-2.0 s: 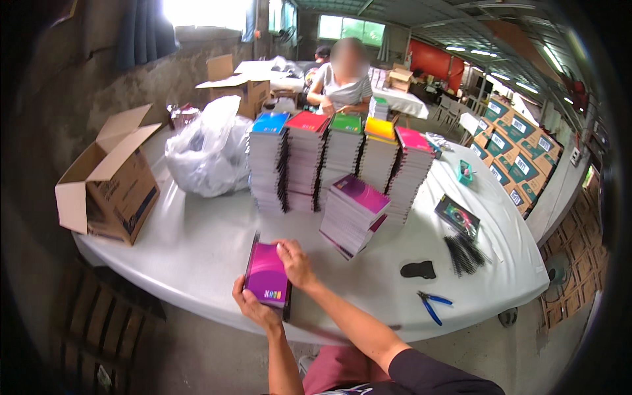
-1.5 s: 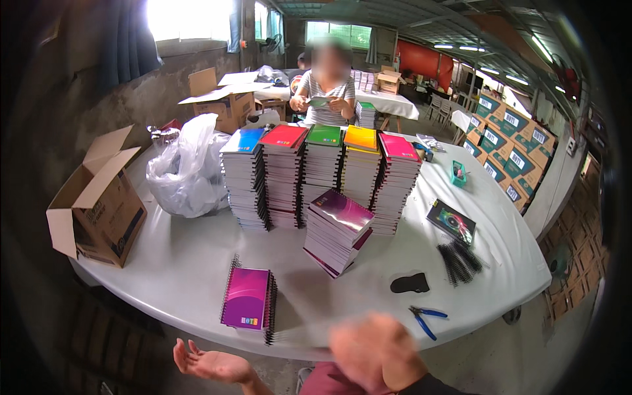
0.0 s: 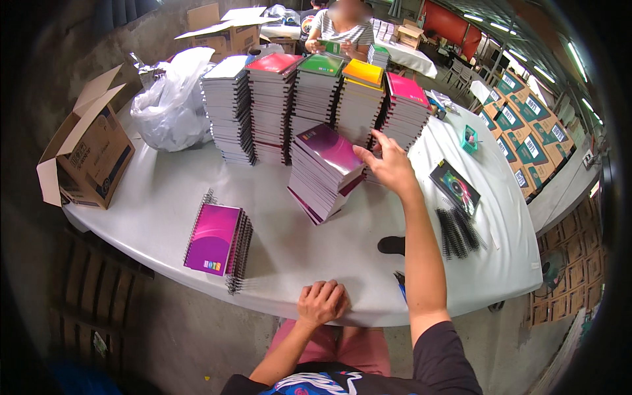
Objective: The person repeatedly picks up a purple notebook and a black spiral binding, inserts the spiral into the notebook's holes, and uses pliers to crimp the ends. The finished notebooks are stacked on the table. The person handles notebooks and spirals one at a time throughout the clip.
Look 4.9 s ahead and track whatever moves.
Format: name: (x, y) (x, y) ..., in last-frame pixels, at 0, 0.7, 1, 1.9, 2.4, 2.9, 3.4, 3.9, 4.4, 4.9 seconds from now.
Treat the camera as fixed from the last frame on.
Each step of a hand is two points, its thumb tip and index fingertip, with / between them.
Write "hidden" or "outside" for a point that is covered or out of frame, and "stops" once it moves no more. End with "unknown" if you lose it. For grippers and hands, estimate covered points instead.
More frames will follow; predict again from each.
purple notebook: (329, 149) (344, 255) (348, 271) (335, 278) (340, 276) (344, 276) (341, 280) (338, 283) (338, 280) (349, 284)
black spiral binding coil: hidden hidden hidden (397, 280) (395, 281) (392, 284) (396, 290) (389, 299) (383, 294) (379, 290)
flat black rubber pad: (394, 246) (394, 246) (394, 246) (394, 246) (394, 246) (394, 246) (393, 239) (384, 282) (401, 290) (390, 282)
left hand: (341, 294)/(338, 287) (352, 291)/(354, 279) (347, 283)/(352, 272) (364, 282)/(346, 274) (366, 281)/(350, 273) (371, 286)/(349, 272) (369, 290)/(348, 276) (367, 293)/(345, 280) (366, 292)/(345, 281) (364, 290)/(342, 274)
right hand: (351, 155)/(366, 143) (370, 261)/(375, 252) (405, 255)/(414, 231) (387, 277)/(384, 268) (380, 284)/(376, 277) (379, 281)/(377, 272) (407, 245)/(403, 238) (390, 282)/(383, 277) (388, 280)/(381, 277) (378, 277)/(371, 269)

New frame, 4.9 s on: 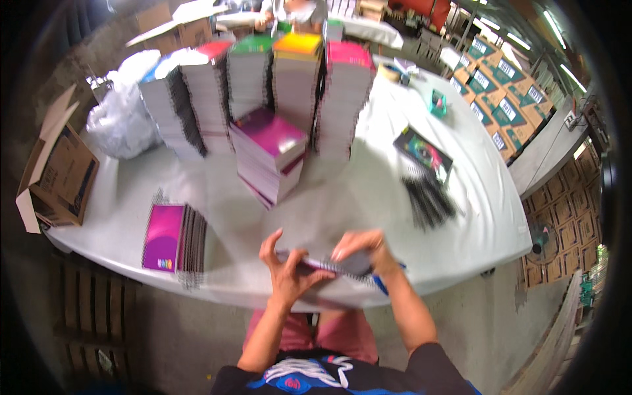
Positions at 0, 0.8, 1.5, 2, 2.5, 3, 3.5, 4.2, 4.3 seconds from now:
purple notebook: (314, 267) (311, 269) (306, 262) (306, 244) (303, 239) (293, 230) (297, 243) (185, 185) (174, 196)
black spiral binding coil: (346, 272) (325, 271) (309, 253) (308, 234) (304, 236) (297, 230) (292, 225) (194, 203) (187, 210)
flat black rubber pad: (354, 263) (319, 255) (358, 211) stops
blue-handled pliers: (385, 277) (385, 277) (385, 277) (359, 281) (314, 280) (301, 297) (401, 263) stops
left hand: (330, 273)/(304, 257) (324, 275)/(281, 244) (288, 258)/(271, 244) (293, 244)/(241, 220) (285, 252)/(234, 224) (282, 255)/(231, 237) (255, 246)/(231, 226) (130, 285)/(121, 273) (128, 284)/(123, 272)
right hand: (343, 257)/(333, 250) (320, 257)/(308, 251) (365, 240)/(383, 214) (350, 283)/(355, 261) (309, 290)/(311, 263) (311, 288)/(295, 279) (368, 260)/(382, 239) (152, 168)/(138, 159) (142, 176)/(126, 170)

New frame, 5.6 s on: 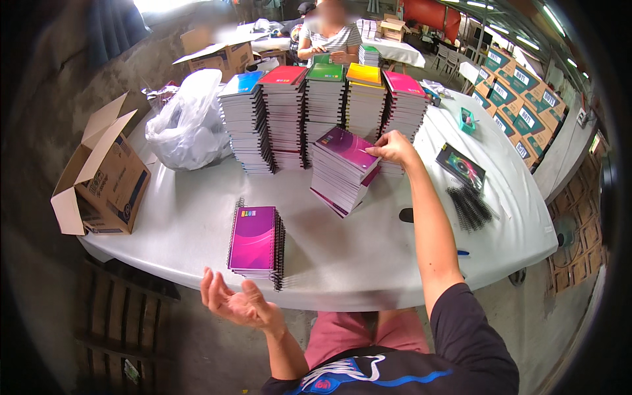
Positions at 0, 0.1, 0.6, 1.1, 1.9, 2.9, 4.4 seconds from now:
purple notebook: (348, 148) (346, 148) (366, 236) (369, 257) (365, 260) (367, 259) (369, 264)
black spiral binding coil: hidden hidden hidden (461, 208) (414, 256) (413, 262) (413, 275)
flat black rubber pad: (407, 215) (407, 215) (407, 215) (407, 215) (407, 215) (407, 215) (403, 267)
left hand: (242, 282)/(214, 278) (263, 280)/(235, 276) (397, 255)/(394, 231) (390, 266)/(384, 251) (391, 266)/(383, 254) (393, 269)/(373, 254) (390, 272)/(366, 260)
right hand: (366, 152)/(374, 150) (364, 153)/(373, 147) (389, 240)/(390, 232) (459, 206)/(461, 198) (408, 257)/(406, 251) (406, 263)/(402, 250) (405, 259)/(395, 257)

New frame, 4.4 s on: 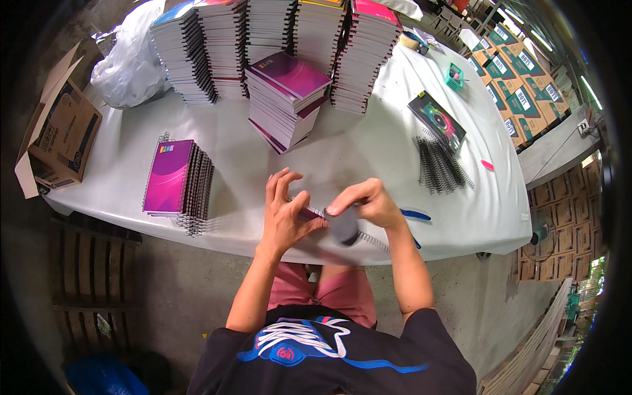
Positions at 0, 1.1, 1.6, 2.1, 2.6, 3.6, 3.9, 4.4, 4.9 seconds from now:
purple notebook: (304, 212) (314, 208) (316, 209) (341, 199) (334, 207) (324, 203) (316, 193) (296, 194) (181, 180)
black spiral binding coil: (355, 233) (337, 217) (321, 207) (349, 196) (341, 197) (328, 199) (325, 196) (296, 175) (157, 168)
flat black rubber pad: (343, 222) (321, 199) (316, 180) (345, 168) stops
blue-handled pliers: (412, 221) (412, 221) (412, 221) (404, 231) (356, 229) (332, 237) (331, 262) (389, 220) (398, 224)
left hand: (330, 225)/(301, 207) (325, 220)/(287, 181) (325, 212)/(288, 177) (329, 205)/(308, 174) (324, 204)/(279, 172) (313, 219)/(305, 216) (314, 219)/(305, 221) (263, 202)/(254, 189) (148, 215)/(128, 203)
right hand: (348, 213)/(333, 208) (329, 193)/(316, 186) (329, 182)/(318, 169) (398, 236)/(405, 219) (344, 242)/(346, 214) (324, 251)/(325, 222) (333, 253)/(320, 241) (368, 222)/(381, 200) (215, 136)/(217, 123)

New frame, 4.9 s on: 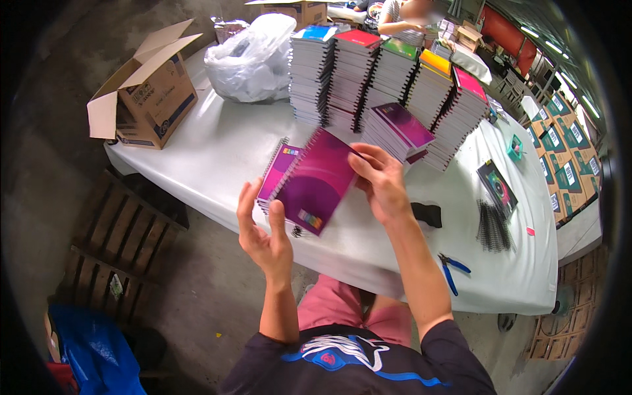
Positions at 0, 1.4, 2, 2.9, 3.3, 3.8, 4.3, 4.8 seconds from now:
purple notebook: (316, 182) (283, 173) stops
purple notebook: (403, 125) (401, 124) (388, 235) (384, 229) (384, 232) (381, 234) (388, 237) (389, 243)
black spiral binding coil: (295, 164) (265, 163) stops
black spiral binding coil: hidden hidden hidden (493, 211) (444, 255) (429, 256) (433, 256) (428, 263)
left hand: (275, 201)/(257, 184) (236, 208)/(228, 198) (409, 248)/(410, 232) (405, 244)/(392, 232) (405, 247)/(396, 231) (407, 249)/(401, 228) (406, 251)/(400, 227) (406, 256)/(392, 237)
right hand: (352, 157)/(352, 146) (414, 132)/(424, 132) (404, 255)/(407, 245) (487, 208)/(490, 195) (434, 252)/(433, 242) (417, 250)/(414, 241) (425, 250)/(425, 234) (425, 221)/(419, 206)

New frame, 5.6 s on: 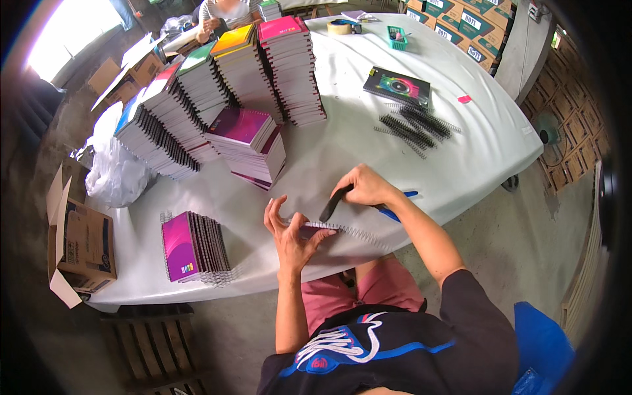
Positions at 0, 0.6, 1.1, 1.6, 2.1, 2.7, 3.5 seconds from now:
purple notebook: (309, 229) (312, 225) (316, 225) (312, 216) (297, 212) (296, 213) (168, 232)
black spiral binding coil: (354, 233) (340, 227) (320, 222) (314, 208) (297, 208) (292, 205) (155, 241)
flat black rubber pad: (335, 201) (317, 203) (305, 202) (329, 185) stops
blue-handled pliers: (396, 205) (396, 205) (396, 205) (397, 206) (322, 239) (347, 227) (409, 196)
left hand: (334, 232)/(304, 225) (328, 229)/(280, 210) (328, 228)/(278, 206) (303, 218)/(271, 206) (302, 219)/(253, 209) (288, 217)/(241, 215) (172, 286)/(145, 290)
right hand: (346, 204)/(331, 201) (327, 202)/(315, 200) (320, 199)/(311, 196) (396, 217)/(396, 196) (325, 250)/(317, 225) (341, 232)/(336, 208) (192, 178)/(184, 161)

